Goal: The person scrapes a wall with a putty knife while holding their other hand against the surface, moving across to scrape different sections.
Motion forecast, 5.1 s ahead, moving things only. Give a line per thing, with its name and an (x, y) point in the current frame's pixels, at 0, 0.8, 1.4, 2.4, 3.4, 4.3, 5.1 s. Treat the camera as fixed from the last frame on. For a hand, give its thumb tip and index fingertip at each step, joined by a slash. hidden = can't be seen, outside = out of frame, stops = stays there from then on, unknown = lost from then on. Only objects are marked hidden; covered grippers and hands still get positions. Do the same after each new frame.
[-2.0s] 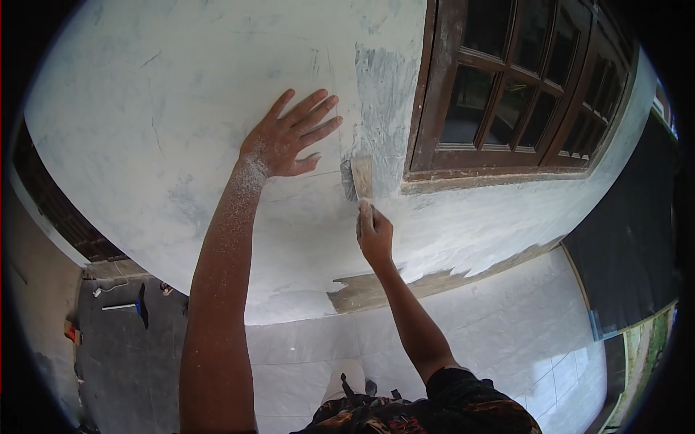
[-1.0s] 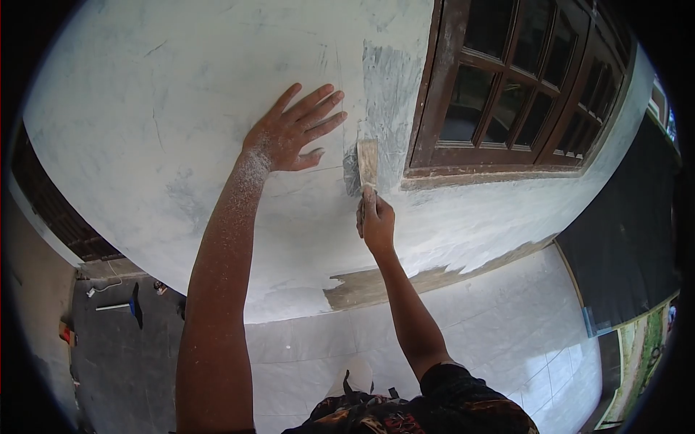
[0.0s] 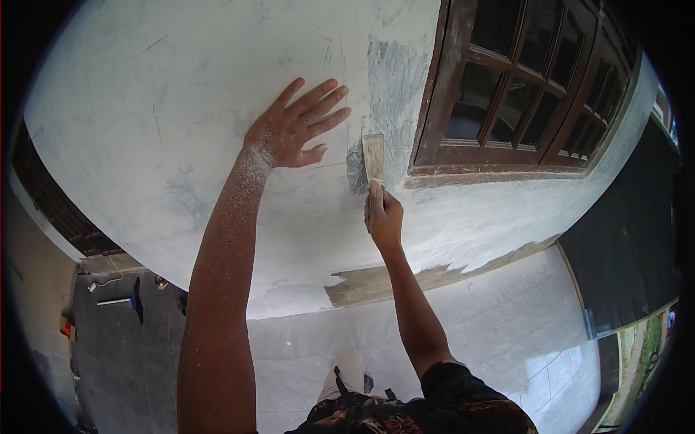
metal putty knife: (375, 173) (367, 184) (366, 178) (361, 182) (356, 196) (359, 179) (365, 193)
right hand: (374, 189)/(367, 211) (364, 198)/(358, 217) (365, 193)/(358, 207) (361, 196)/(353, 213) (355, 209)/(345, 222) (358, 194)/(347, 210) (363, 202)/(354, 220)

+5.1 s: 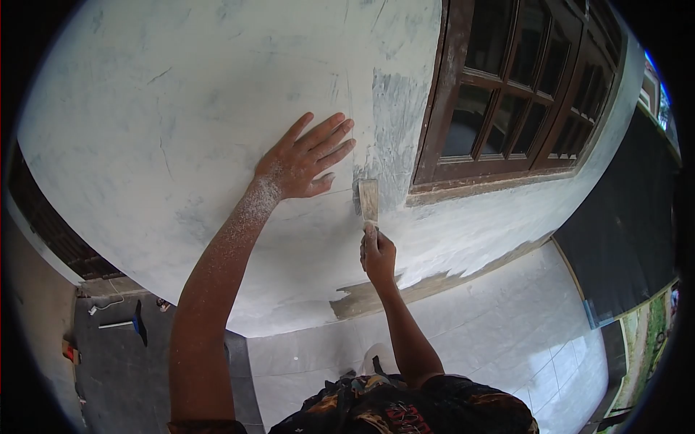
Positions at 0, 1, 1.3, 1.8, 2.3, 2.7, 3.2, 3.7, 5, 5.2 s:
metal putty knife: (370, 215) (371, 209) (371, 206) (373, 204) (376, 194) (378, 202) (379, 204) (379, 197) (371, 206) (371, 208)
right hand: (369, 224)/(361, 241) (370, 220)/(363, 242) (371, 218)/(364, 238) (371, 213)/(366, 236) (375, 208)/(368, 229) (376, 212)/(370, 233) (379, 215)/(372, 236) (379, 207)/(373, 228) (371, 217)/(366, 237) (370, 222)/(365, 242)

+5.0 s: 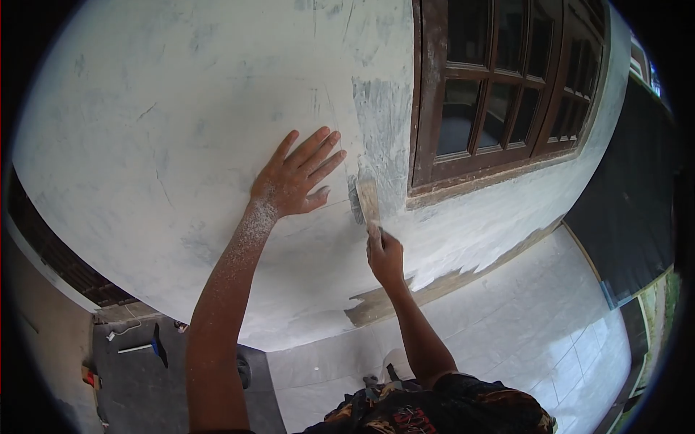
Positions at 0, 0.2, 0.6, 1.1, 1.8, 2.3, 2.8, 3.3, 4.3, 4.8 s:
metal putty knife: (370, 214) (371, 216) (370, 217) (371, 200) (369, 202) (369, 215) (368, 202) (366, 216) (365, 209) (366, 206)

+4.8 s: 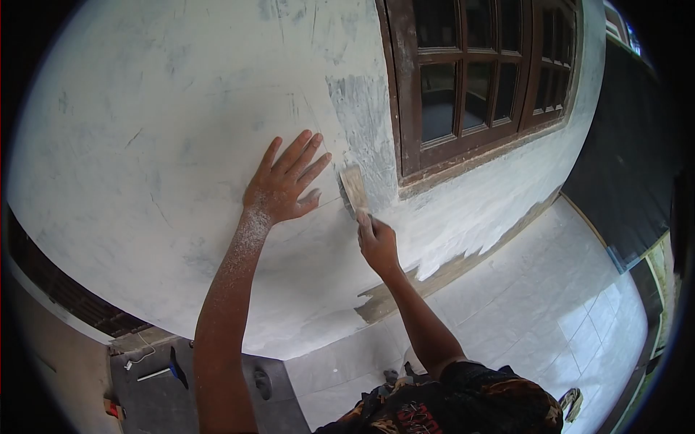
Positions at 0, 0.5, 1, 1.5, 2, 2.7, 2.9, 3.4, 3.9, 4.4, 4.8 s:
right hand: (359, 212)/(358, 234) (362, 211)/(362, 232) (363, 210)/(362, 232) (364, 211)/(364, 230) (365, 216)/(363, 237) (356, 217)/(355, 240) (357, 210)/(356, 233) (357, 224)/(355, 248) (355, 208)/(355, 229) (355, 217)/(355, 238) (356, 219)/(358, 241)

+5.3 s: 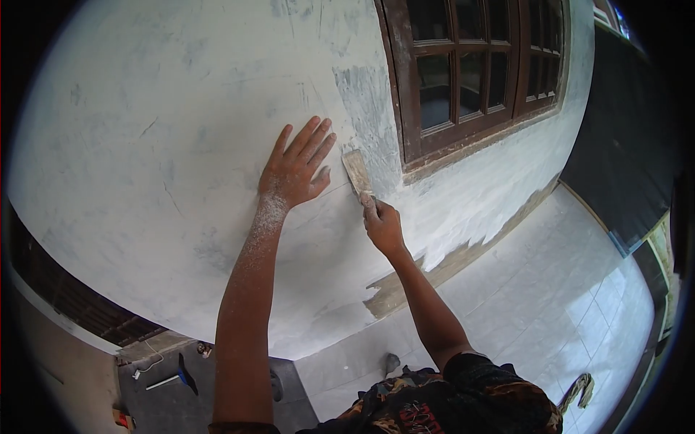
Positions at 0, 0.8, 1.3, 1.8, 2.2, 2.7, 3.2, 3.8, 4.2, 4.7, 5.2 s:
metal putty knife: (363, 187) (377, 180) (383, 180) (377, 176) (377, 184) (377, 173) (378, 185) (372, 173) (371, 183) (366, 174) (369, 180)
right hand: (364, 197)/(367, 218) (380, 190)/(382, 214) (384, 188)/(387, 211) (379, 188)/(384, 210) (379, 192)/(381, 214) (379, 185)/(384, 207) (380, 192)/(382, 213) (374, 183)/(378, 205) (374, 193)/(375, 213) (368, 185)/(370, 209) (368, 196)/(375, 212)

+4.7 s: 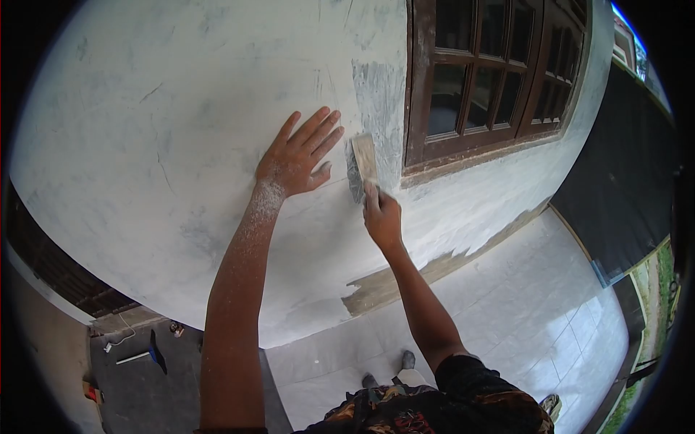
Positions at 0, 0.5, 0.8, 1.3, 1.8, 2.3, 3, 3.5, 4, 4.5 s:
metal putty knife: (367, 173) (369, 179) (372, 186) (367, 173) (369, 182) (365, 169) (362, 165) (363, 184) (365, 167) (368, 179)
left hand: (325, 168)/(339, 131) (303, 149)/(335, 116) (306, 151)/(334, 115) unknown
right hand: (368, 184)/(365, 208) (367, 195)/(370, 212) (368, 199)/(372, 209) (364, 187)/(369, 198) (364, 197)/(369, 208) (361, 187)/(367, 197) (359, 179)/(364, 193) (359, 196)/(363, 208) (360, 184)/(365, 194) (364, 193)/(367, 203)

